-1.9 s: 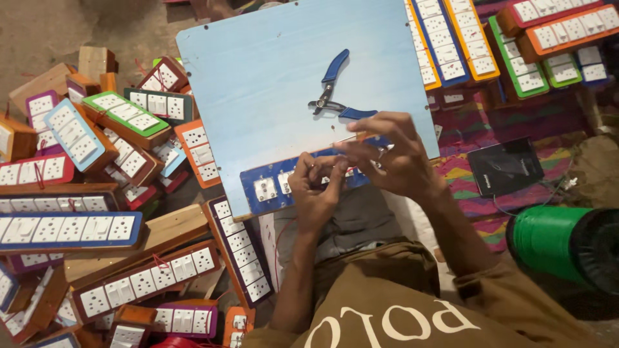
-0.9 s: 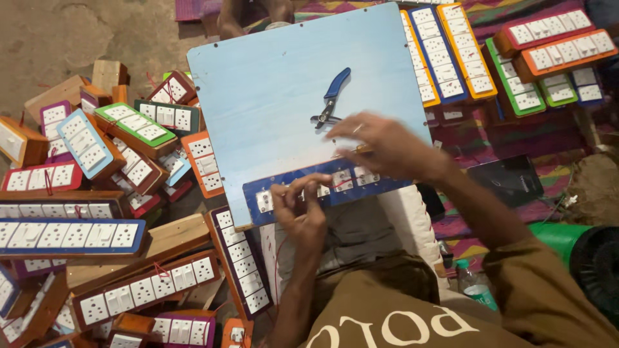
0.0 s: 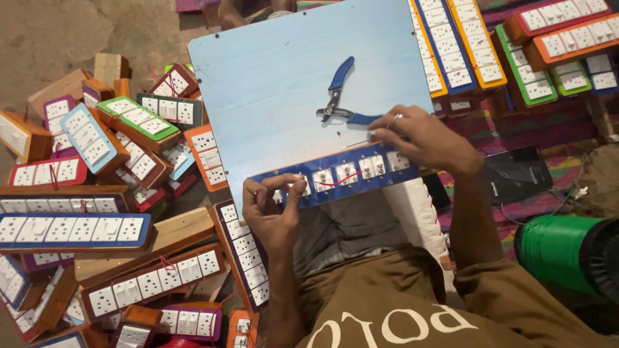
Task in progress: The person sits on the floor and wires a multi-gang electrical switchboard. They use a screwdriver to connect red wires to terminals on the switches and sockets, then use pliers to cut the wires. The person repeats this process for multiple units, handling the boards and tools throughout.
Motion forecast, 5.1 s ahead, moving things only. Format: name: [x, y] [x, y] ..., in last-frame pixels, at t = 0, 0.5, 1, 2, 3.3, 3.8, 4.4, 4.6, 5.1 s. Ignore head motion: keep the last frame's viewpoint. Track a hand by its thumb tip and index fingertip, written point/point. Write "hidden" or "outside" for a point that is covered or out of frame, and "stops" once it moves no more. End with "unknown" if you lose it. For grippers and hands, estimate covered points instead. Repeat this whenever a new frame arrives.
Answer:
small yellow-handled screwdriver: [368, 142] [396, 123] [415, 114] [356, 181] [343, 177] [341, 179] [307, 180] [302, 187] [296, 198]
short red wire: [335, 184] [340, 181] [340, 181] [331, 182] [319, 181] [315, 183] [300, 191] [305, 189] [318, 183]
left hand: [302, 182]/[271, 197] [277, 182]/[258, 194] [309, 186]/[293, 182] [317, 192]/[304, 183] [305, 189]/[297, 179] [305, 191]/[297, 181] [305, 189]/[285, 189] [301, 189]/[283, 189] [301, 196]/[287, 186]
right hand: [379, 135]/[373, 131] [392, 118]/[396, 123] [381, 126]/[391, 97] [340, 182]/[343, 173] [329, 185]/[334, 173] [329, 184]/[331, 172] [311, 178]/[311, 169] [303, 184]/[297, 180] [297, 205]/[280, 206]

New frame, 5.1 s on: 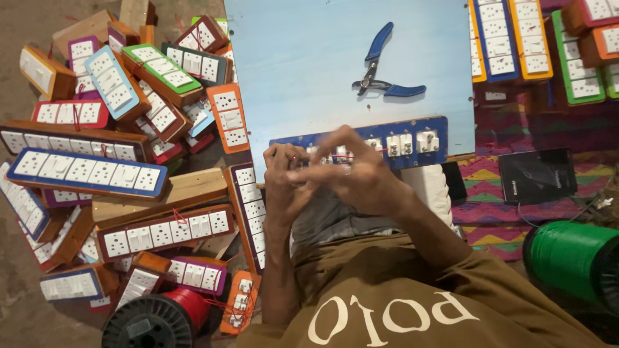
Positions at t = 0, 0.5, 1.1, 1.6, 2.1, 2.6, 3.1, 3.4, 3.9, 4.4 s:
small yellow-handled screwdriver: [315, 168] [307, 168] [330, 166] [330, 154] [333, 163] [333, 157] [324, 167] [359, 172] [404, 160] [446, 148]
short red wire: [339, 157] [373, 151] hidden hidden hidden hidden [375, 152] [354, 154] [380, 152] [373, 148]
left hand: [317, 168]/[305, 156] [315, 175]/[302, 156] [329, 166]/[309, 155] [331, 160]/[307, 162] [332, 164]/[308, 161] [328, 164]/[307, 162] [330, 170]/[311, 155] [333, 160]/[322, 154] [343, 159]/[336, 157] [430, 153]/[419, 142]
right hand: [315, 176]/[299, 174] [315, 175]/[290, 171] [324, 174]/[324, 158] [330, 160]/[328, 142] [326, 172]/[321, 158] [327, 172]/[322, 157] [333, 179]/[317, 158] [380, 202]/[383, 192] outside/[587, 330] [455, 150]/[480, 139]

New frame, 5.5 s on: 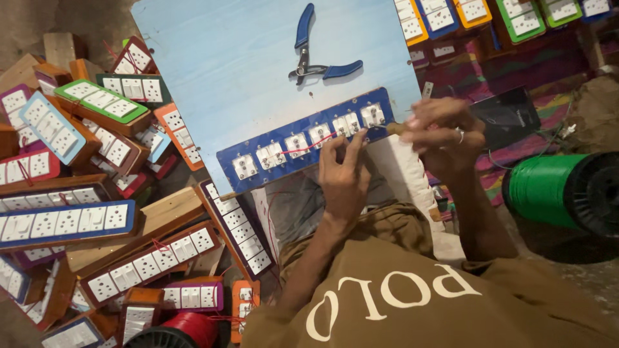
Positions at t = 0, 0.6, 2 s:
small yellow-handled screwdriver: [393, 128] [392, 126] [442, 82]
left hand: [360, 157]/[361, 135] [364, 148]/[365, 132] [379, 144]/[374, 130]
right hand: [393, 144]/[398, 135] [401, 131]/[402, 125] [422, 84]/[443, 68]

